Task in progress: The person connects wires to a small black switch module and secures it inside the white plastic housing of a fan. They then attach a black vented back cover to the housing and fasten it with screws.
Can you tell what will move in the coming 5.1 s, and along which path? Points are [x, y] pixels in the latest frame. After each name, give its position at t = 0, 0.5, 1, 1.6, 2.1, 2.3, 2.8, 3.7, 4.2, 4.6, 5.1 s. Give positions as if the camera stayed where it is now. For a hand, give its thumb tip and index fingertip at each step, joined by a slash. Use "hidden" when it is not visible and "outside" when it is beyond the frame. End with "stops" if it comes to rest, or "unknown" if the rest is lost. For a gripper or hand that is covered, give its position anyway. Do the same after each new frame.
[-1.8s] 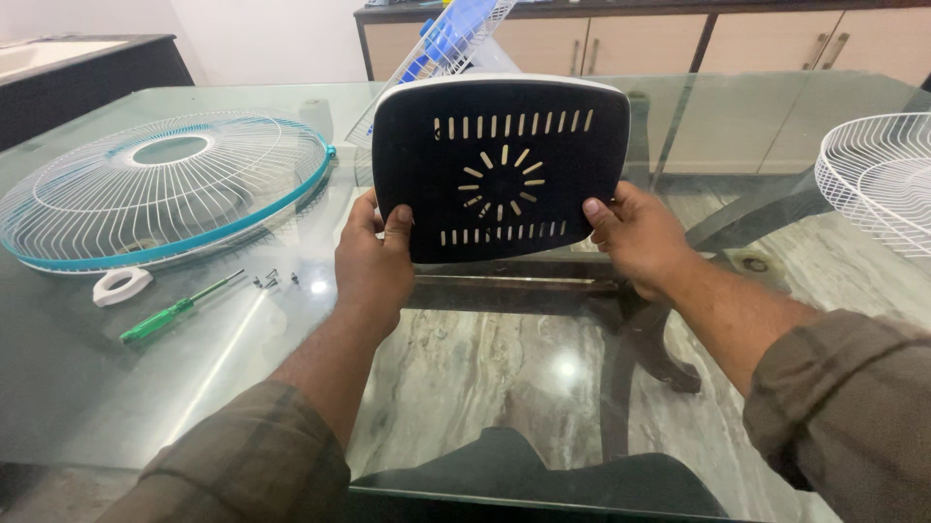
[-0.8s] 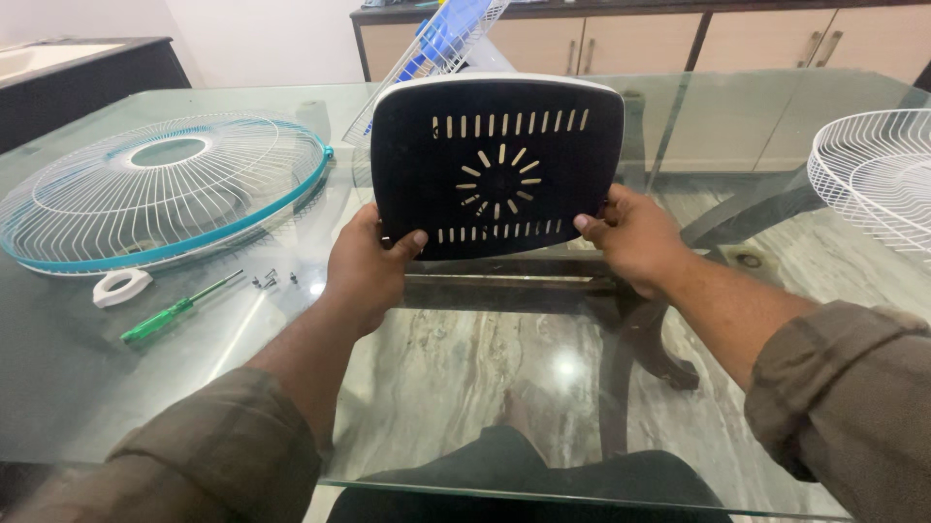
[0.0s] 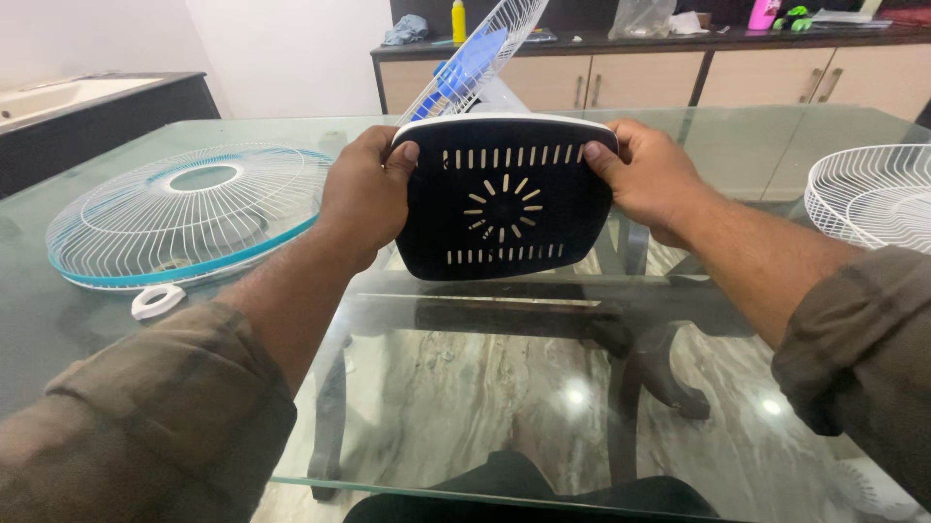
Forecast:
left hand: [415, 141]/[415, 145] [446, 139]/[425, 147] [439, 268]/[423, 252] [421, 286]/[392, 243] [334, 316]/[324, 307] [303, 329]/[291, 318] [292, 332]/[265, 299] [371, 327]/[339, 280] [406, 344]/[400, 295] [530, 358]/[490, 313] [546, 346]/[500, 280]
right hand: [585, 146]/[579, 147] [556, 130]/[567, 133] [572, 251]/[578, 231] [569, 274]/[610, 253] [492, 295]/[496, 293] [435, 336]/[435, 317] [409, 347]/[421, 342] [408, 347]/[413, 313] [420, 346]/[408, 289] [497, 347]/[487, 307] [527, 339]/[531, 286]

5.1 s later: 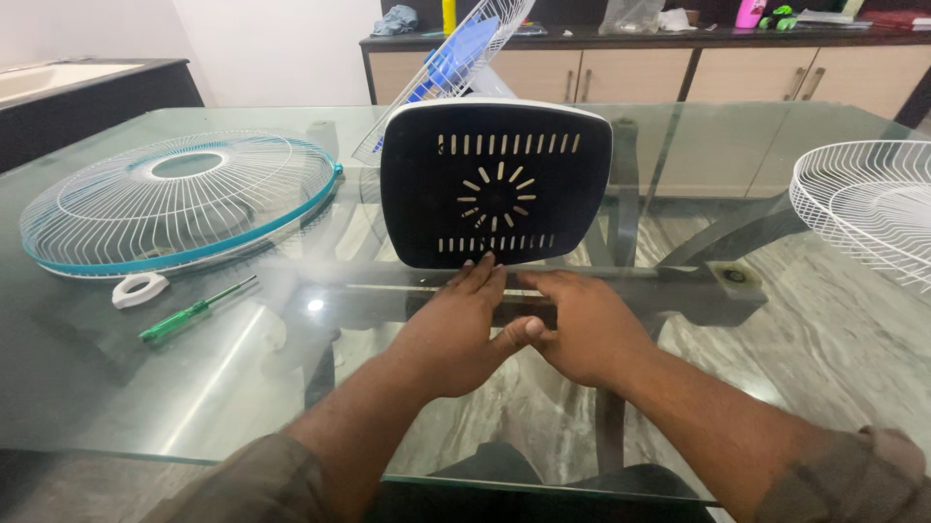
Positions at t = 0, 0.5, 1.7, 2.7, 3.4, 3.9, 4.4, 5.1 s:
left hand: [538, 329]/[494, 267] [426, 300]/[424, 294] [418, 297]/[411, 295] [419, 298]/[410, 297] [421, 297]/[411, 296] [423, 296]/[414, 295] [423, 296]/[414, 296] [460, 317]/[442, 304]
right hand: [520, 323]/[523, 271] [476, 335]/[469, 277] [707, 248]/[722, 227] [644, 281]/[643, 276] [642, 280]/[633, 284] [644, 285]/[637, 288] [643, 294]/[629, 286] [505, 299]/[489, 299]

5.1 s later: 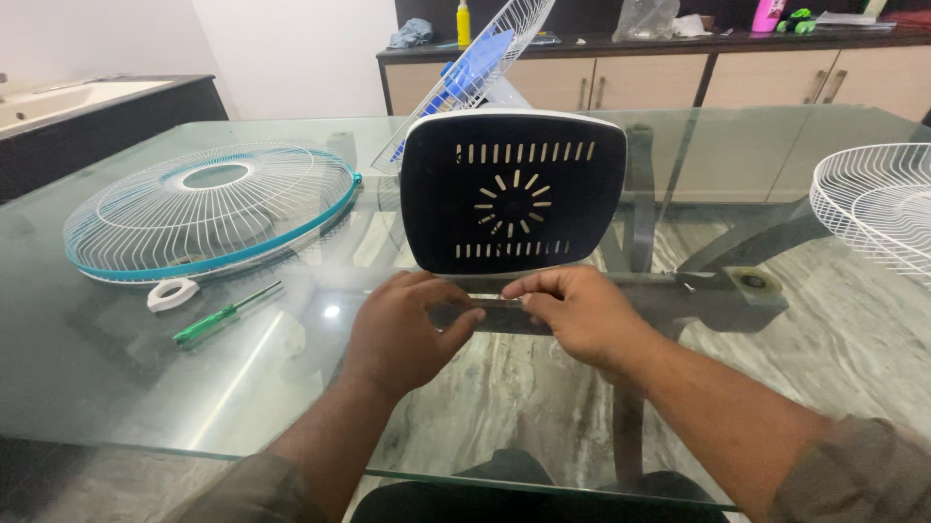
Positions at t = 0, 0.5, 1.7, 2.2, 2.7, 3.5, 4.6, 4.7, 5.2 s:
green-handled screwdriver: [228, 311] [228, 311] [228, 311] [228, 311] [228, 311] [287, 301] [439, 314] stops
small metal screw: [518, 301] [479, 295] [433, 261] stops
left hand: [478, 319]/[461, 306] [478, 314]/[473, 306] [434, 266]/[427, 276] [432, 266]/[421, 278] [432, 265]/[424, 279] [278, 312]/[287, 299] [434, 289]/[413, 253] [436, 294]/[417, 261] [441, 292]/[415, 273]
right hand: [523, 302]/[507, 303] [484, 298]/[481, 299] [537, 296]/[544, 295] [537, 296]/[545, 295] [538, 294]/[546, 294] [532, 297]/[541, 295] [473, 325]/[489, 301] [450, 336]/[461, 310] [438, 321]/[439, 331]

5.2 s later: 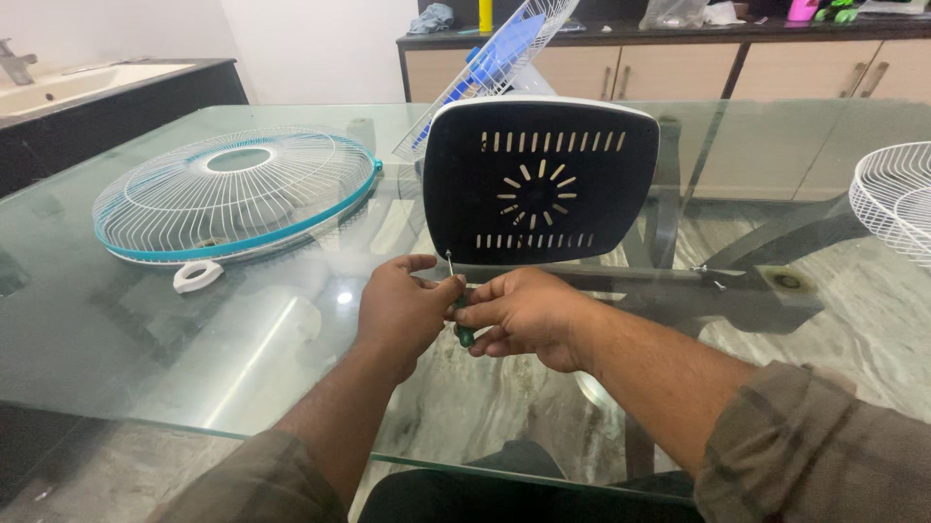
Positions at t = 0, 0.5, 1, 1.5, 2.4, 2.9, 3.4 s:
left hand: [459, 283]/[432, 265] [461, 280]/[433, 264] [468, 279]/[448, 271] [445, 277]/[447, 265] [450, 273]/[458, 285] [453, 267]/[460, 280] [449, 265]/[457, 275]
right hand: [456, 313]/[457, 322] [458, 309]/[456, 319] [464, 305]/[455, 321] [466, 303]/[454, 313] [467, 296]/[456, 308] [462, 295]/[454, 309] [446, 295]/[453, 320]

